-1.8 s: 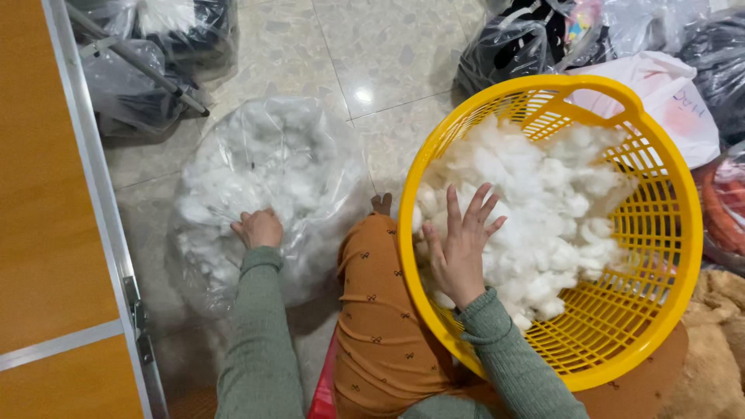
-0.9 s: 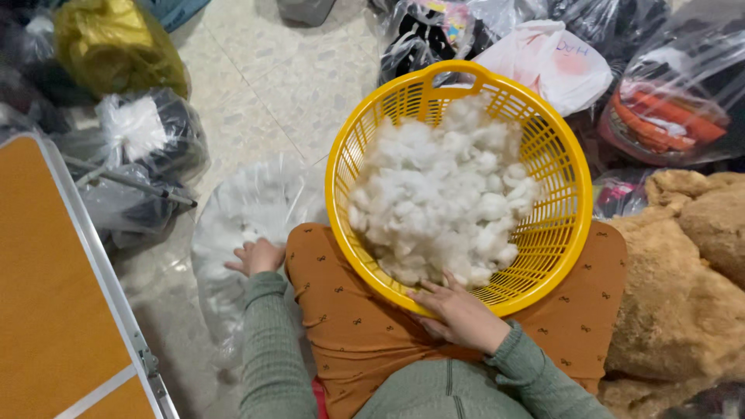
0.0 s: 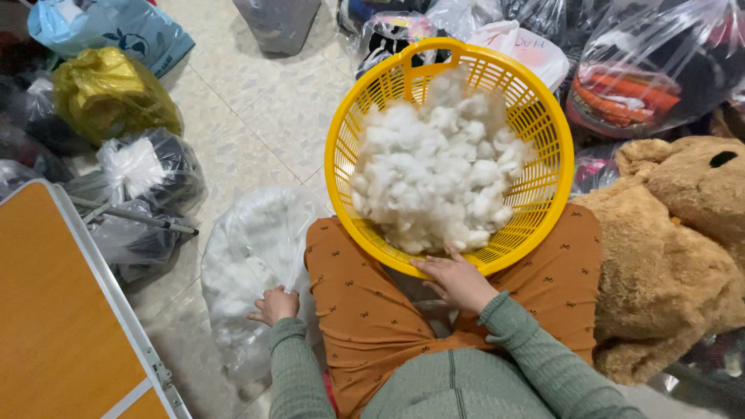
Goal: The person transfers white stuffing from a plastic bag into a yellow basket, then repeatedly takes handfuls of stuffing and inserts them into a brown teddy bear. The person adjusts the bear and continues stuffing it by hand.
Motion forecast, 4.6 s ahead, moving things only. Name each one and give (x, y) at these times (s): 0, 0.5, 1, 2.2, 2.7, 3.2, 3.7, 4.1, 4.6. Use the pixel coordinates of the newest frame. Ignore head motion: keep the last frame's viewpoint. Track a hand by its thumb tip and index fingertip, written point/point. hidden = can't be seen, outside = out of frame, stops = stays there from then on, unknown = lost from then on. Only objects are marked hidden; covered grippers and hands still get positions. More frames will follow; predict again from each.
clear plastic bag of stuffing: (258, 274) (262, 275) (259, 265) (259, 266) (253, 271) (232, 282) (213, 132) (325, 88) (417, 122)
yellow plastic basket: (449, 161) (445, 161) (437, 152) (437, 177) (431, 180) (441, 181) (445, 177) (433, 186) (433, 186)
loose white stuffing: (250, 268) (255, 268) (252, 256) (254, 254) (251, 259) (244, 277) (220, 144) (325, 94) (412, 137)
left hand: (293, 292)/(284, 286) (298, 294)/(286, 288) (277, 275)/(266, 271) (269, 275)/(258, 271) (256, 275)/(248, 271) (178, 227)/(175, 214) (179, 41)/(181, 24) (482, 180)/(486, 176) (479, 265)/(486, 249)
right hand: (427, 284)/(415, 260) (415, 281)/(404, 258) (414, 281)/(403, 259) (417, 306)/(414, 279) (409, 280)/(404, 259) (398, 282)/(391, 259) (407, 278)/(399, 256) (492, 245)/(520, 206) (478, 142)/(511, 89)

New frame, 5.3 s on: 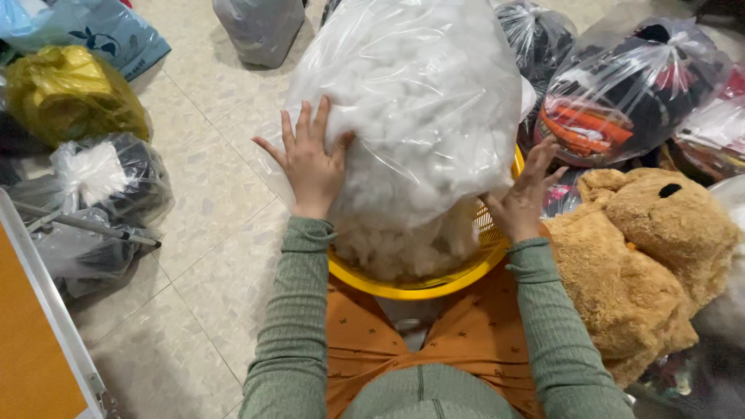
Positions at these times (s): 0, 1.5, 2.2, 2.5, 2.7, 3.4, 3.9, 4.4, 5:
clear plastic bag of stuffing: (405, 107) (403, 105) (385, 119) (380, 116) (389, 124) (393, 129) (380, 135) (382, 128) (376, 127)
loose white stuffing: (405, 122) (400, 111) (390, 131) (387, 127) (394, 131) (396, 134) (387, 147) stops
left hand: (350, 134)/(325, 99) (363, 200)/(366, 181) (385, 231)/(371, 204) (361, 238)/(360, 218) (383, 255)/(380, 234) (430, 249)/(430, 213) (414, 272)/(434, 252) (415, 249)/(424, 212) (388, 254)/(396, 189)
right hand: (471, 193)/(540, 148) (417, 194)/(433, 153) (438, 213)/(449, 193) (425, 221)/(438, 189) (399, 248)/(415, 212) (406, 284)/(403, 262) (436, 222)/(471, 187) (432, 204)/(436, 194) (417, 218)/(448, 179)

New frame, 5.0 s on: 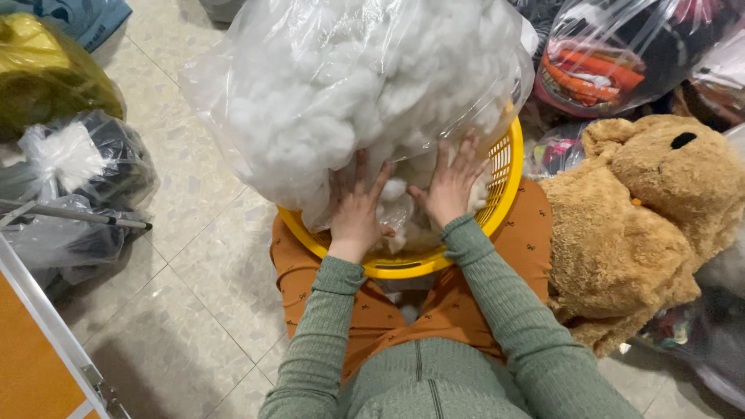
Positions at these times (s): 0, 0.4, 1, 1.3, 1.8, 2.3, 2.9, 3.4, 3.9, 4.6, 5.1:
clear plastic bag of stuffing: (363, 93) (362, 98) (369, 107) (364, 109) (351, 102) (351, 81) (351, 87) (357, 77) (346, 74) (345, 78) (340, 85)
loose white stuffing: (378, 111) (396, 137) (405, 144) (403, 147) (418, 177) (419, 157) (426, 177) (423, 178) (417, 180) (437, 166) (427, 181)
left hand: (385, 230)/(389, 160) (404, 242)/(406, 179) (407, 239)/(409, 187) (406, 237)/(405, 186) (394, 204)/(382, 169) (386, 208)/(376, 160) (385, 206)/(372, 153) (386, 210)/(374, 155) (370, 201)/(355, 137) (388, 211)/(367, 153) (390, 209)/(350, 144)
right hand: (413, 190)/(443, 146) (435, 221)/(432, 219) (412, 175)/(415, 157) (412, 176)/(412, 166) (427, 235)/(434, 226) (457, 92)/(495, 75) (446, 220)/(443, 198) (426, 147)/(429, 130) (436, 203)/(432, 178) (360, 126)/(368, 107) (450, 204)/(454, 201)

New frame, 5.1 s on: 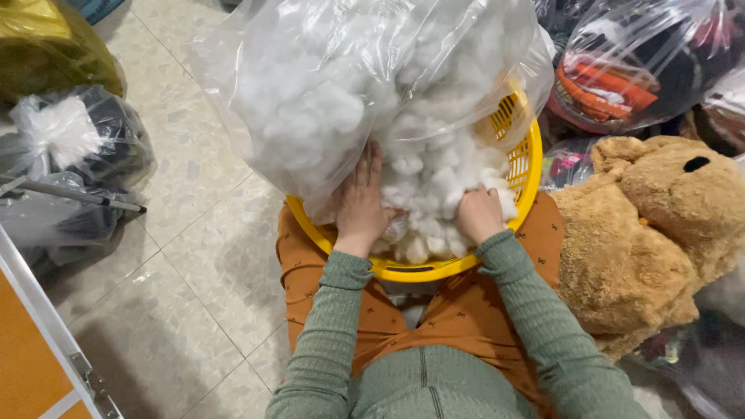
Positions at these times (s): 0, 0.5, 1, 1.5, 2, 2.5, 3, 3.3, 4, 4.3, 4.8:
clear plastic bag of stuffing: (367, 81) (371, 79) (368, 74) (361, 65) (365, 75) (363, 70) (363, 72) (363, 74) (365, 69) (371, 77) (364, 72)
loose white stuffing: (440, 186) (442, 181) (444, 183) (456, 175) (441, 186) (437, 178) (441, 184) stops
left hand: (405, 212)/(372, 142) (407, 215)/(376, 147) (387, 202)/(360, 134) (401, 208)/(367, 144) (396, 204)/(359, 134) (372, 202)/(366, 137) (382, 197)/(346, 138) (405, 198)/(363, 138) (440, 213)/(411, 157) (480, 215)/(476, 162) (471, 231)/(460, 189)
right hand: (462, 211)/(466, 209) (440, 194)/(478, 150) (415, 233)/(444, 217) (373, 150)/(435, 93) (442, 224)/(436, 210) (470, 209)/(459, 189) (414, 240)/(424, 206) (405, 250)/(413, 214) (489, 138)/(528, 116) (529, 115)/(541, 109) outside

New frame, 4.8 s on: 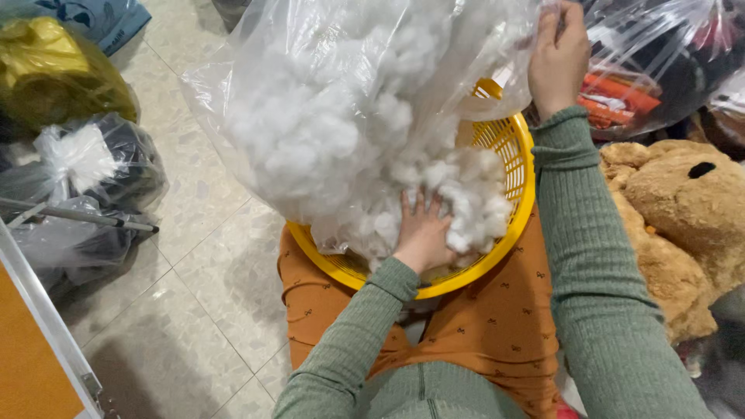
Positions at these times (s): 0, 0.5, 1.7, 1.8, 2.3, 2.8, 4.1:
clear plastic bag of stuffing: (355, 99) (336, 92) (294, 56) (290, 53) (271, 108) (257, 132) (230, 164)
loose white stuffing: (436, 204) (442, 203) (387, 181) (388, 178) (384, 165) (373, 164) (402, 168)
left hand: (466, 256)/(455, 212) (468, 168)/(445, 133) (290, 130)/(266, 89) (296, 132)/(279, 97) (321, 178)/(283, 141) (336, 212)/(327, 178) (277, 220)/(219, 209)
right hand: (545, 12)/(545, 16) (481, 22)/outside (395, 205)/(397, 163) (394, 201)/(398, 166) (347, 201)/(343, 150) (334, 136)/(348, 121) (346, 188)/(344, 159)

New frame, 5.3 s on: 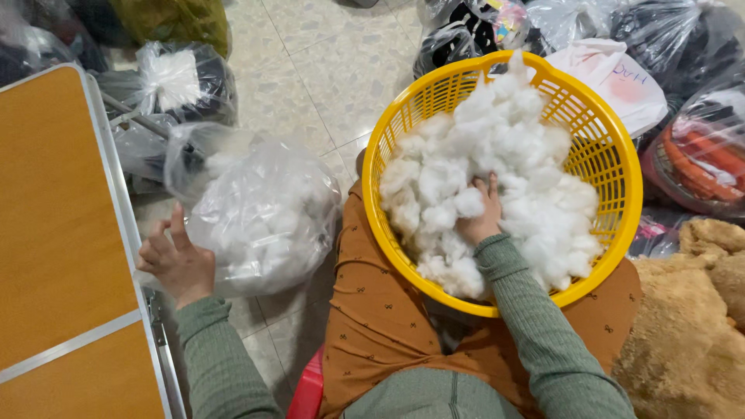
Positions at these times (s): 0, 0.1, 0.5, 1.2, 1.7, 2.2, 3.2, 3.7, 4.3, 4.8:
clear plastic bag of stuffing: (258, 212) (254, 221) (288, 231) stops
loose white stuffing: (489, 186) (491, 186) (495, 187) (493, 198) (495, 213) (534, 203) (481, 206) (527, 190) (532, 210) (532, 210)
left hand: (182, 250)/(180, 212) (175, 258)/(177, 220) (233, 285)/(229, 243) (460, 245)/(469, 208) (464, 271)/(467, 231) (472, 227)/(463, 194) (496, 199)/(508, 161) (495, 190)/(501, 157) (494, 278)/(501, 247) (475, 268)/(483, 250)
right hand: (462, 214)/(456, 197) (461, 214)/(456, 198) (463, 218)/(460, 195) (483, 254)/(482, 225) (533, 250)/(546, 221) (546, 240)/(584, 212) (522, 226)/(554, 198) (522, 225)/(556, 197) (537, 245)/(572, 217) (522, 253)/(549, 226)

